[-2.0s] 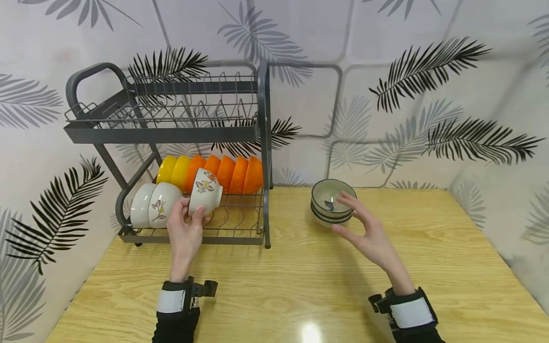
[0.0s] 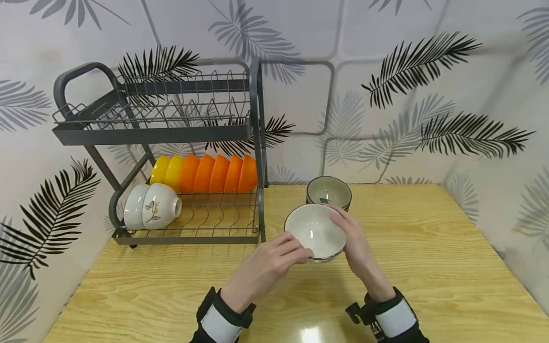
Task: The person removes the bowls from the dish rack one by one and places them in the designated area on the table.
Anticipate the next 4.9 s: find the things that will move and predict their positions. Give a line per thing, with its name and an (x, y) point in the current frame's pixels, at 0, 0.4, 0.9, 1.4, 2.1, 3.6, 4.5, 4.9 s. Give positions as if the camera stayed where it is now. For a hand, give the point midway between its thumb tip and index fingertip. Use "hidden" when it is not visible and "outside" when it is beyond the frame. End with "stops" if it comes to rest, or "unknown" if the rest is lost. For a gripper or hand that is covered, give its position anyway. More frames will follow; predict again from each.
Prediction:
white floral bowl: (315, 232) (321, 236) (344, 236) (375, 227) (384, 225) (383, 214) stops
left hand: (306, 253) (308, 256) (306, 243) (296, 235) (293, 234) (179, 202) (165, 209) (165, 208)
right hand: (324, 206) (326, 214) (345, 216) (382, 214) (394, 223) (399, 200) (391, 194) (389, 193)

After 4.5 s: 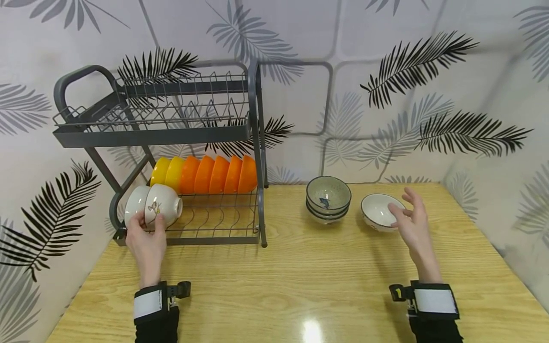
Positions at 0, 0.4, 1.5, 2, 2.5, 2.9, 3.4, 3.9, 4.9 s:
white floral bowl: (163, 206) (163, 206) (170, 200) (184, 187) (203, 184) (228, 187) (264, 200) (294, 218) (320, 237)
left hand: (165, 210) (165, 209) (174, 204) (187, 199) (206, 201) (230, 207) (261, 221) (287, 239) (307, 256)
right hand: (391, 193) (388, 193) (391, 193) (390, 190) (384, 188) (373, 188) (356, 192) (338, 201) (323, 212)

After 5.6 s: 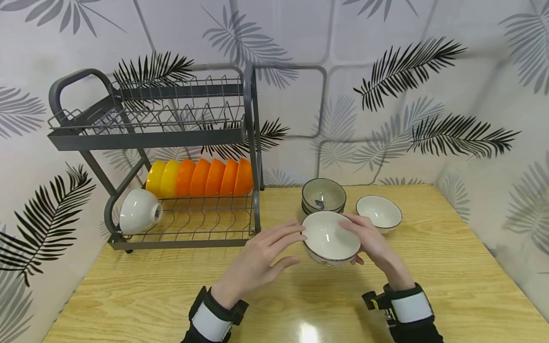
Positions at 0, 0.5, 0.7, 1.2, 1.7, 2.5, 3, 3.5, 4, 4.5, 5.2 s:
white floral bowl: (331, 238) (359, 225) (371, 219) (384, 208) (386, 204) (387, 205) (383, 207) stops
right hand: (331, 216) (361, 209) (375, 206) (394, 204) (394, 207) (393, 208) (390, 210) (388, 213) (389, 213) (397, 207) (398, 202)

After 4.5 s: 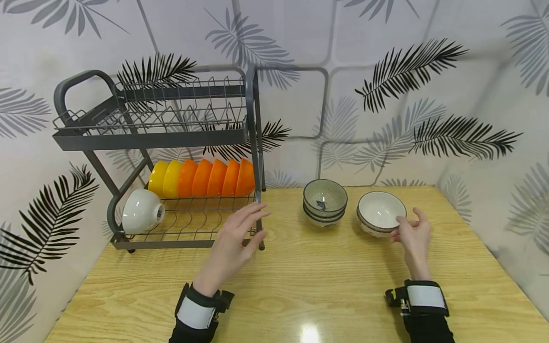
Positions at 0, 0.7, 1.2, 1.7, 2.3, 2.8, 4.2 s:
white bowl with dark rim: (142, 212) (142, 212) (143, 210) (142, 210) (143, 210) (147, 208) (176, 181)
left hand: (270, 219) (184, 202) (152, 210) (146, 212) (146, 211) (150, 212) (184, 196)
right hand: (399, 208) (400, 203) (395, 202) (394, 202) (394, 202) (394, 203) (376, 192)

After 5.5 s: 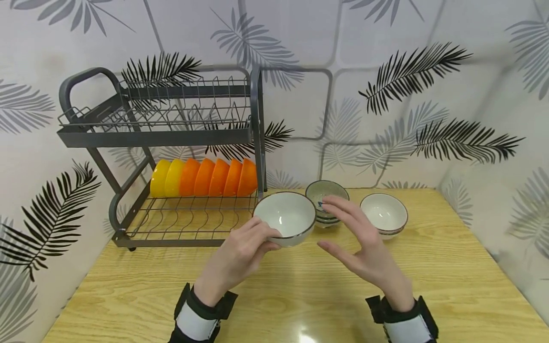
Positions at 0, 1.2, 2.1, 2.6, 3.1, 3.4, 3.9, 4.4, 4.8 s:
white bowl with dark rim: (284, 218) (305, 231) (362, 207) (373, 208) (384, 205) (389, 205) (387, 210) stops
left hand: (281, 238) (295, 246) (292, 238) (290, 236) (287, 234) (287, 234) (287, 234) (285, 232) (279, 229)
right hand: (319, 222) (312, 253) (352, 227) (362, 226) (371, 220) stops

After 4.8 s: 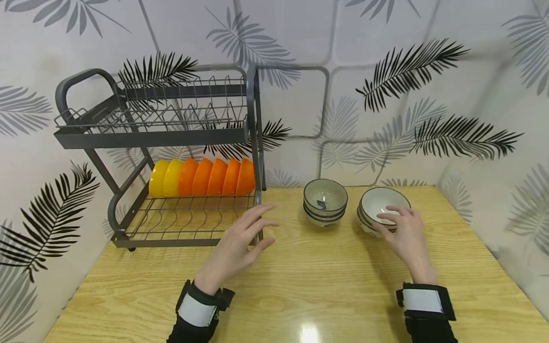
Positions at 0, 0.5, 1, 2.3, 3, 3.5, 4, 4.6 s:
yellow bowl: (158, 178) (158, 178) (158, 178) (160, 178) (156, 173) (150, 167) (156, 168) (184, 174)
left hand: (277, 228) (237, 198) (179, 185) (167, 175) (163, 173) (155, 170) (160, 172) (191, 187)
right hand: (369, 217) (374, 197) (370, 189) (347, 233) (349, 239) (354, 238) (359, 237) (361, 232)

